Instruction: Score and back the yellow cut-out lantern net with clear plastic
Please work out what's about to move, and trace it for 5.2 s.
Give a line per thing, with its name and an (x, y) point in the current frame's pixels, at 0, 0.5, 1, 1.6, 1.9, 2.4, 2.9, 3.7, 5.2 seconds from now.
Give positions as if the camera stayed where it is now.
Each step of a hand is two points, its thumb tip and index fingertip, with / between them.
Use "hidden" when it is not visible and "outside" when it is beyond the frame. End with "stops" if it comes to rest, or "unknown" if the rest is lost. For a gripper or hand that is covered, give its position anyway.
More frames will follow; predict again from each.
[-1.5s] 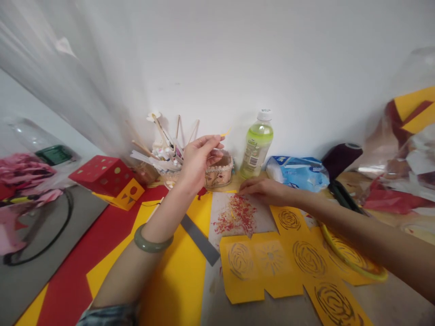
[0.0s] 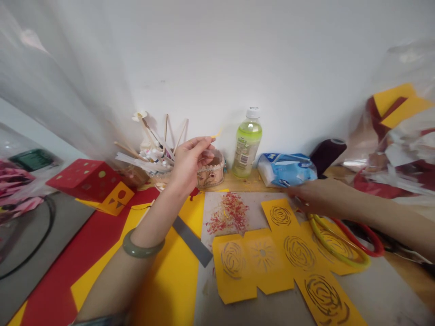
yellow cut-out lantern net: (299, 253) (299, 253) (302, 256) (332, 293) (331, 291) (360, 308) (338, 297) stops
right hand: (303, 202)/(297, 203) (294, 207)/(290, 205) (299, 212)/(297, 213) (302, 229)/(301, 242) (275, 215)/(271, 219) (314, 228)/(325, 258) (313, 227)/(321, 231) (284, 196)/(279, 192) (276, 200)/(263, 192)

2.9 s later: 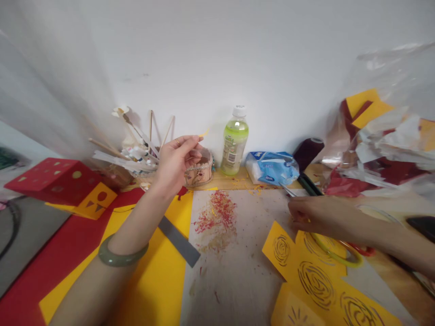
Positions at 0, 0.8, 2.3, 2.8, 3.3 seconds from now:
bunch of yellow paper scraps: (256, 190) (256, 190) (254, 188) (252, 186) (244, 185)
right hand: (295, 220)/(302, 223) (269, 193)/(266, 188) (262, 197)/(250, 189) (267, 186)/(255, 187) (257, 186)/(249, 188)

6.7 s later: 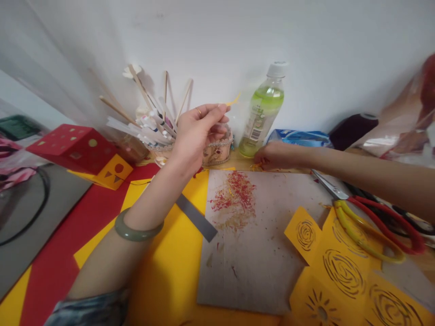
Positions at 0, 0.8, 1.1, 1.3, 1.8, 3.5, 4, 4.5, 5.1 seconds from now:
small clear plastic sheet: (232, 103) (234, 110) (236, 113) (237, 119) (239, 112) (242, 119) (242, 119) (248, 117) (258, 130)
bunch of yellow paper scraps: (257, 167) (378, 94) hidden outside hidden hidden hidden hidden hidden
left hand: (226, 106)/(228, 111) (237, 111)/(231, 115) (241, 114)/(231, 118) (239, 118)/(229, 121) (240, 114)/(232, 119) (239, 121)/(236, 127) (235, 119)/(237, 126) (244, 119)/(239, 127) (259, 132)/(247, 137)
right hand: (263, 165)/(262, 166) (376, 83)/(366, 94) unknown

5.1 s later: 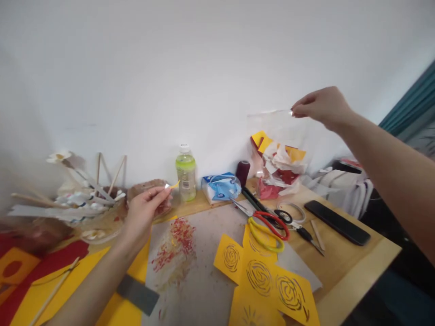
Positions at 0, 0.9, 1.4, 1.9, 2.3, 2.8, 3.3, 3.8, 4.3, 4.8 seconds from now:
yellow cut-out lantern net: (260, 278) (253, 304) (209, 241) (213, 237) (213, 237) (213, 237) (218, 247) stops
small clear plastic sheet: (175, 187) (173, 187) (180, 194) (206, 216) (208, 222) (207, 210) (205, 223) stops
left hand: (172, 190)/(170, 191) (171, 190)/(170, 191) (176, 193)/(177, 195) (200, 215)/(199, 214) (197, 211)/(196, 216) (193, 221)/(196, 214) (201, 257)/(205, 248) (205, 238)/(204, 233) (202, 231)/(205, 226) (194, 228)/(200, 223)
right hand: (291, 106)/(297, 112) (243, 308)/(214, 283) (197, 225)/(193, 212) (213, 211)/(210, 212) (217, 218)/(211, 212) (221, 199)/(218, 202) (220, 227)/(211, 228) (221, 225)/(211, 226) (217, 224)/(212, 231) (221, 223)/(211, 231)

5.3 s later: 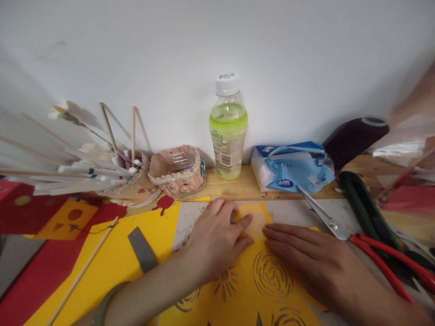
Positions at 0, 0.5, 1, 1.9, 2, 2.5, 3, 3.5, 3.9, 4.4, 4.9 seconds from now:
small clear plastic sheet: (254, 225) (254, 224) (254, 223) (253, 224) (252, 224) (255, 223) (254, 223) (254, 223) (254, 222) (253, 222) (269, 196)
left hand: (250, 236)/(252, 216) (244, 232)/(252, 219) (234, 218)/(253, 218) (234, 231)/(251, 230) (233, 228)/(250, 232) (234, 224)/(246, 220) (235, 223)/(244, 219) (238, 222)/(242, 220) (234, 222)/(243, 220) (246, 230)/(243, 210) (264, 228)/(267, 216)
right hand: (294, 250)/(265, 247) (292, 243)/(268, 236) (286, 244)/(268, 242) (288, 242)/(270, 237) (290, 241)/(272, 236) (291, 244)/(274, 236) (290, 245)/(273, 237) (291, 244)/(274, 236) (292, 242)/(273, 236) (275, 238)/(276, 242) (302, 228)/(287, 206)

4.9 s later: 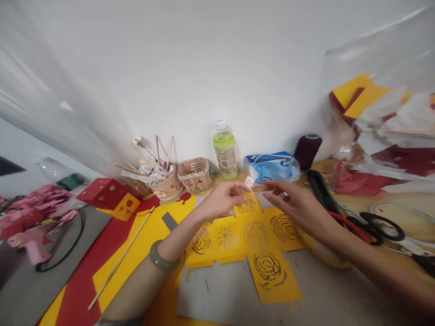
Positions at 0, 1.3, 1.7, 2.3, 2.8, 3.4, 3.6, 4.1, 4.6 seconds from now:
small clear plastic sheet: (250, 182) (270, 227) (271, 228) (272, 230) (272, 229) (273, 230) (274, 230) (265, 221) (263, 212)
left hand: (248, 200)/(251, 195) (272, 218)/(281, 222) (269, 218)/(280, 223) (272, 217)/(281, 224) (274, 218)/(282, 225) (272, 219)/(282, 228) (273, 220)/(281, 227) (266, 214)/(272, 221) (267, 219)/(265, 197)
right hand: (264, 193)/(261, 188) (262, 208)/(262, 219) (261, 207)/(260, 217) (262, 207)/(259, 215) (262, 207)/(259, 216) (260, 208)/(264, 221) (263, 203)/(260, 217) (260, 206)/(260, 209) (270, 195)/(265, 205)

